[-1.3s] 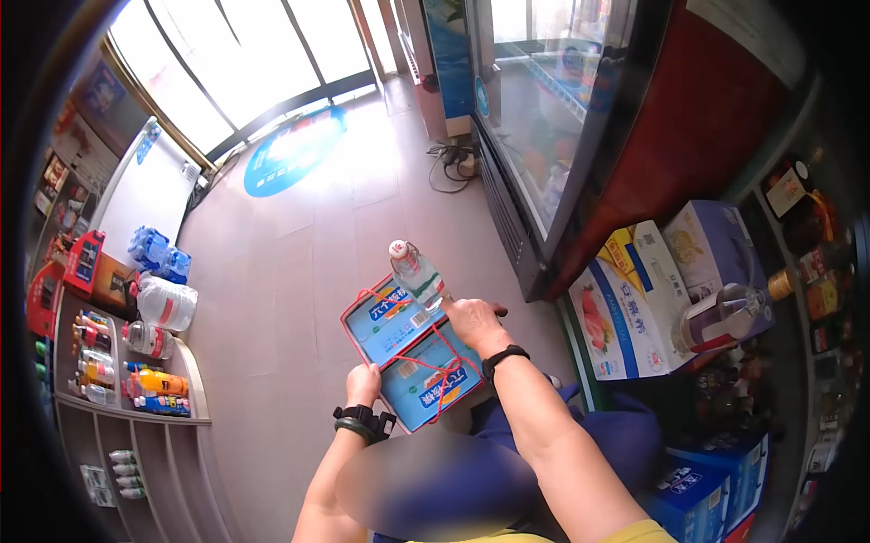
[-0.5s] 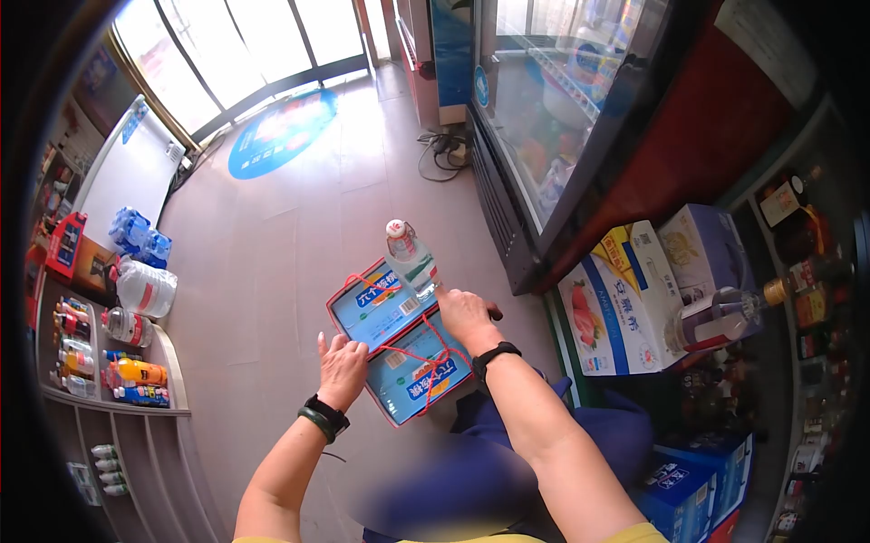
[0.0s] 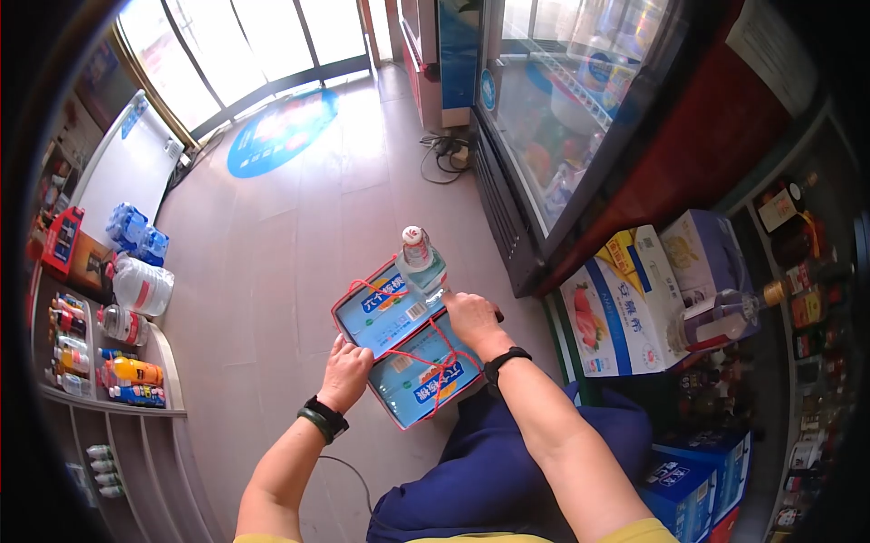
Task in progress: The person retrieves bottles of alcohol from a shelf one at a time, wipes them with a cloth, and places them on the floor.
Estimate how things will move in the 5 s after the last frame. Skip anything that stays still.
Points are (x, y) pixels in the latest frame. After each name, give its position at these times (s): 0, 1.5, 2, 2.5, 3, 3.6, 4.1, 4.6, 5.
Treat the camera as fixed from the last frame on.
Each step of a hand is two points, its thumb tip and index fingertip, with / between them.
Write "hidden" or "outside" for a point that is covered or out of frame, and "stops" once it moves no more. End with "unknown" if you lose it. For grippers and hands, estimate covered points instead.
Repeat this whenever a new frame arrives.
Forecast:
brown cloth: (496, 314) (427, 414) (725, 536) hidden (702, 519) (737, 519) hidden hidden hidden
pair of blue and red gift boxes: (408, 342) (362, 405) (371, 443) (378, 436) stops
left hand: (365, 361)/(365, 364) (324, 447)/(319, 443) (428, 456)/(441, 438) (618, 504)/(643, 492) (673, 522)/(690, 513) (740, 430)/(749, 423) (721, 402)/(726, 397) (738, 392)/(742, 387) (735, 390)/(740, 384)
right hand: (455, 306)/(450, 301) (415, 397)/(411, 396) (734, 495)/(735, 474) unknown

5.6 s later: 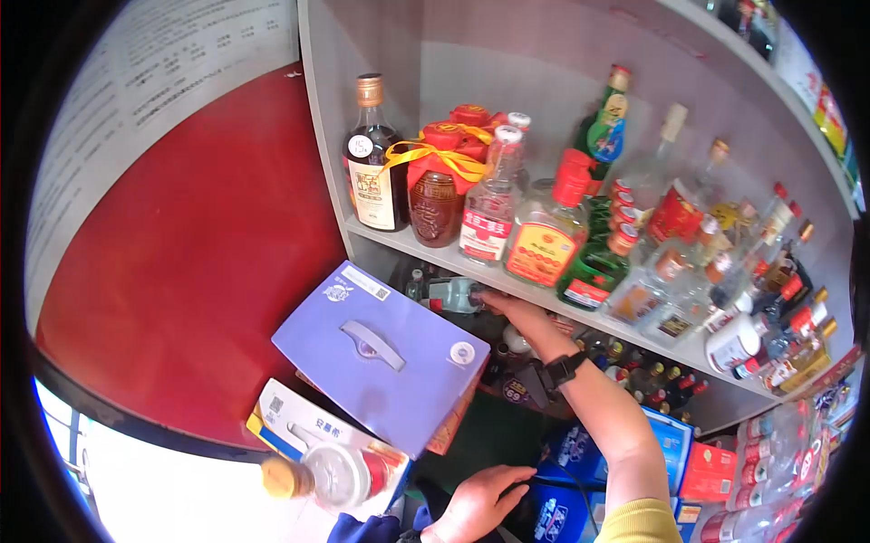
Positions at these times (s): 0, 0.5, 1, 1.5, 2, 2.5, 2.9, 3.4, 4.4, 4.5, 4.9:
brown cloth: hidden outside outside (632, 530) outside outside outside outside outside outside outside
clear liquor bottle with white cap and red label: (453, 295) (601, 440) outside outside outside outside outside outside outside outside outside
left hand: (527, 487)/(534, 468) (542, 532)/(545, 505) outside outside outside outside outside outside outside outside outside
right hand: (478, 296)/(482, 286) (667, 430)/(660, 405) outside (630, 534)/(645, 503) outside outside outside outside outside outside outside

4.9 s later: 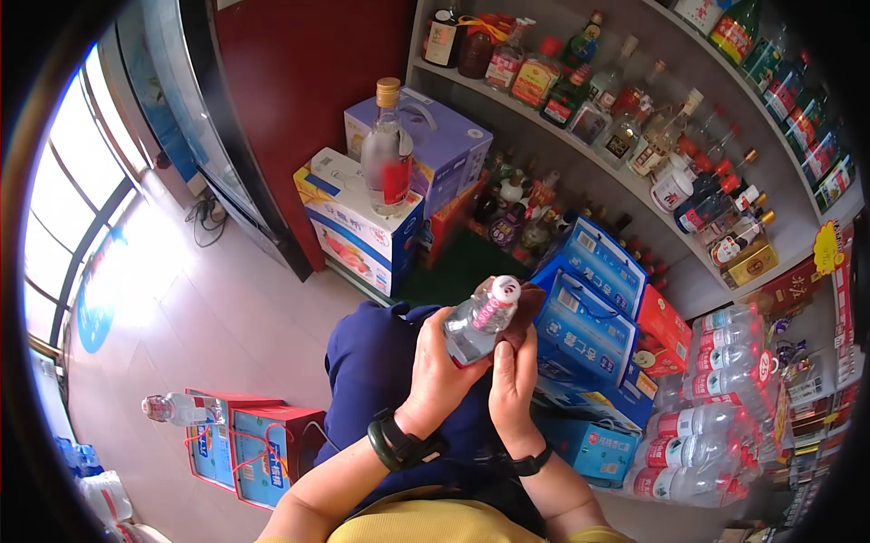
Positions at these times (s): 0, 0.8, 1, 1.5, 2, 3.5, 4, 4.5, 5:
brown cloth: (522, 310) (521, 313) (530, 324) (510, 321) (522, 300) (513, 285) (585, 256) (415, 334) (413, 310)
clear liquor bottle with white cap and red label: (480, 323) (490, 322) (495, 320) (493, 311) (486, 297) (426, 292) (427, 294) (418, 284) (438, 275)
left hand: (493, 360)/(453, 309) (499, 363)/(467, 297) (504, 352)/(464, 301) (487, 358)/(485, 287) (494, 322)/(452, 286) (449, 330)/(407, 287) (451, 330)/(408, 288) (432, 310)/(407, 288) (444, 313)/(418, 293)
right hand: (499, 346)/(515, 306) (517, 331)/(515, 303) (515, 343)/(521, 313) (526, 310)/(516, 275) (498, 324)/(512, 295) (521, 308)/(516, 285) (618, 261)/(620, 216) (415, 359)/(426, 303) (413, 327)/(428, 281)

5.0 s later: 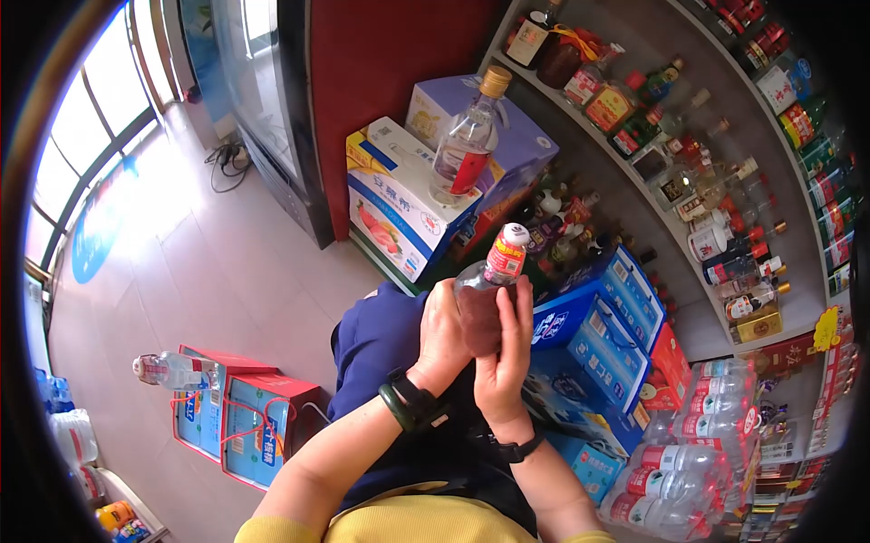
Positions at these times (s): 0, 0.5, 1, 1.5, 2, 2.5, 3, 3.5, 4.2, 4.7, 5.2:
brown cloth: (481, 315) (526, 311) (507, 297) (488, 317) (478, 321) (523, 311) (537, 330) (556, 337) (551, 351) (559, 353) (552, 380)
clear liquor bottle with white cap and red label: (492, 278) (495, 295) (490, 312) (479, 281) (504, 288) (504, 312) (471, 314) (482, 321) (484, 355) (480, 354) (497, 352)
left hand: (490, 317)/(467, 292) (501, 335)/(467, 288) (503, 347)/(479, 297) (503, 340)/(514, 304) (498, 328)/(504, 297) (507, 340)/(477, 292) (500, 359)/(484, 299) (498, 362)/(500, 303) (528, 380)/(507, 317) (509, 378)/(494, 312) (511, 390)/(505, 305)
right hand: (478, 333)/(503, 289) (528, 267)/(508, 256) (507, 274)/(488, 247) (528, 336)/(532, 287) (484, 316)/(528, 287) (533, 292)/(528, 265) (526, 320)/(527, 283) (554, 319)/(558, 281) (538, 370)/(550, 316) (576, 354)/(558, 307) (561, 358)/(540, 318)

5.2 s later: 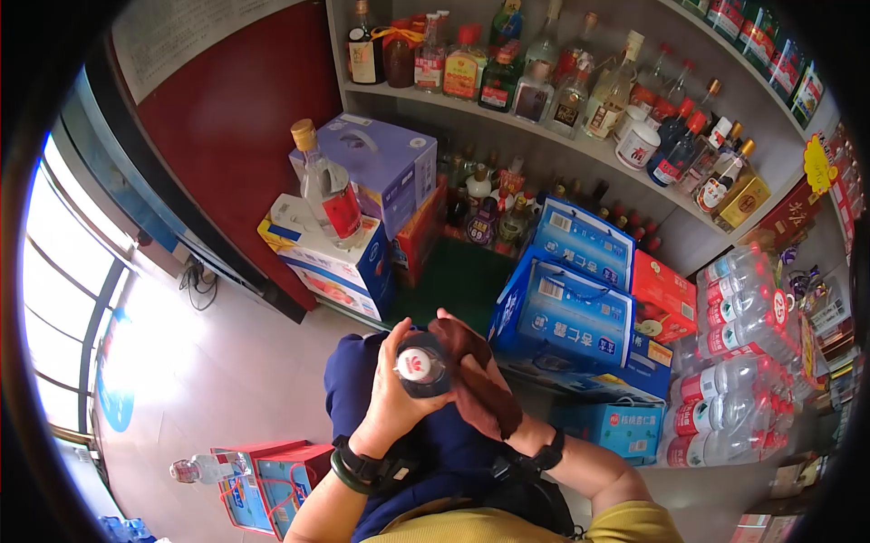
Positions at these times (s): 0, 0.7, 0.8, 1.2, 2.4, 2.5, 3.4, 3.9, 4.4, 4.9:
brown cloth: (476, 377) (479, 348) (476, 353) (450, 355) (471, 349) (451, 349) (408, 360) (437, 345) (450, 371) (500, 332)
clear liquor bottle with white cap and red label: (421, 367) (426, 355) (425, 354) (425, 371) (427, 334) (415, 358) (385, 352) (382, 351) (349, 349) (263, 357)
left hand: (455, 397)/(408, 321) (451, 390)/(393, 321) (442, 392)/(390, 329) (458, 386)/(403, 344) (436, 377)/(391, 315) (454, 392)/(392, 320) (423, 382)/(380, 316) (418, 383)/(362, 315) (370, 352)/(346, 328) (266, 341)/(253, 344)
right hand: (468, 354)/(445, 320) (465, 331)/(446, 308) (460, 339)/(446, 309) (435, 334)/(414, 307) (473, 345)/(460, 315) (454, 359)/(441, 312) (403, 357)/(392, 303) (431, 331)/(419, 317) (451, 363)/(440, 349) (535, 309)/(522, 286)

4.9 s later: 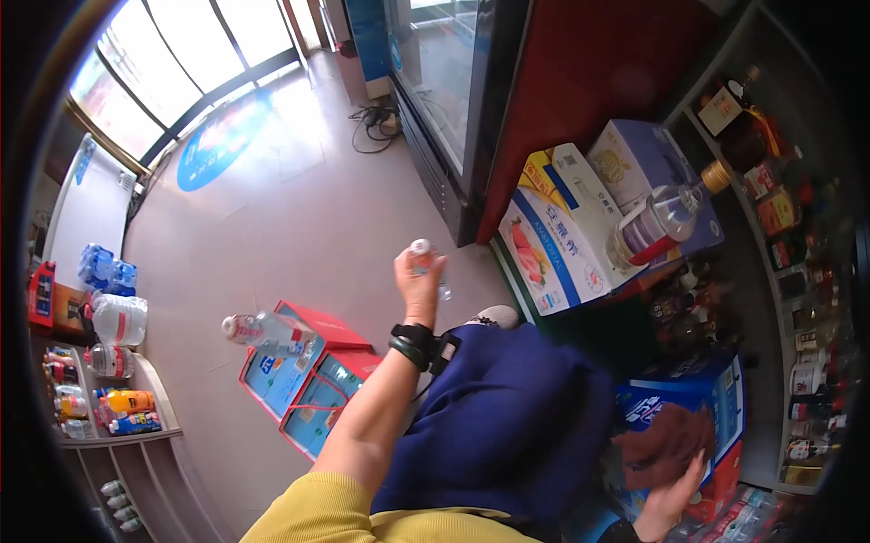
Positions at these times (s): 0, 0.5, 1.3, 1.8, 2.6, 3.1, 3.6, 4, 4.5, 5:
brown cloth: (663, 445) (691, 440) (734, 479) (688, 450) hidden hidden hidden hidden (683, 439) (683, 439)
clear liquor bottle with white cap and red label: (427, 270) (390, 295) (393, 317) hidden hidden hidden hidden hidden (394, 315) (394, 315)
clear liquor bottle with white cap and red label: hidden hidden hidden hidden hidden hidden hidden (672, 174) (728, 247) (715, 370)
left hand: (444, 259)/(425, 248) (394, 288)/(378, 280) (409, 321)/(408, 315) (659, 364)/(677, 340) (669, 308)/(677, 282) unknown
right hand: (703, 458)/(701, 426) (717, 433)/(716, 412) (759, 490)/(772, 467) (735, 463)/(744, 441) (689, 208)/(686, 203) unknown

